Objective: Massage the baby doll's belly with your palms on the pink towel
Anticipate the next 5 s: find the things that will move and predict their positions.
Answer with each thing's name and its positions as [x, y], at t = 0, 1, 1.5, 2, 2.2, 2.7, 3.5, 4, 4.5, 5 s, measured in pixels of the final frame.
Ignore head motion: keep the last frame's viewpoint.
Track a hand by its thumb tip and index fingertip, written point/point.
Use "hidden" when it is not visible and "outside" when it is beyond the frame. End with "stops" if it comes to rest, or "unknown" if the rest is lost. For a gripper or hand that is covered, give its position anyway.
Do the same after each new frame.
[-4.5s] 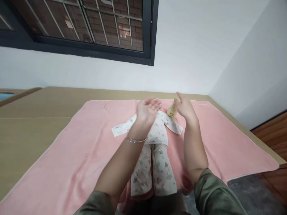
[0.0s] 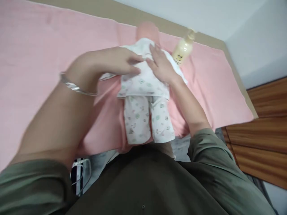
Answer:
left hand: [133, 44]/[134, 54] [147, 55]/[142, 46] [133, 58]/[139, 58] [140, 49]/[142, 48] [140, 52]/[142, 48] [144, 60]/[139, 49] [144, 61]/[141, 48] [142, 57]/[140, 48] [139, 55]/[137, 52] [142, 58]/[139, 53]
right hand: [144, 56]/[149, 46] [145, 58]/[149, 45] [153, 68]/[154, 52] [152, 51]/[151, 53] [150, 53]/[152, 47] [149, 56]/[152, 49] [148, 59]/[149, 50] [147, 61]/[149, 50] [147, 61]/[147, 56] [148, 59]/[152, 57]

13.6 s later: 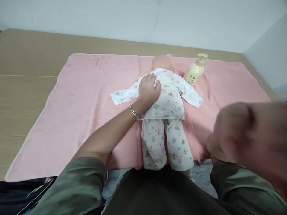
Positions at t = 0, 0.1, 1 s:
left hand: [162, 79]/[158, 76] [162, 79]/[158, 76] [157, 67]/[161, 68]

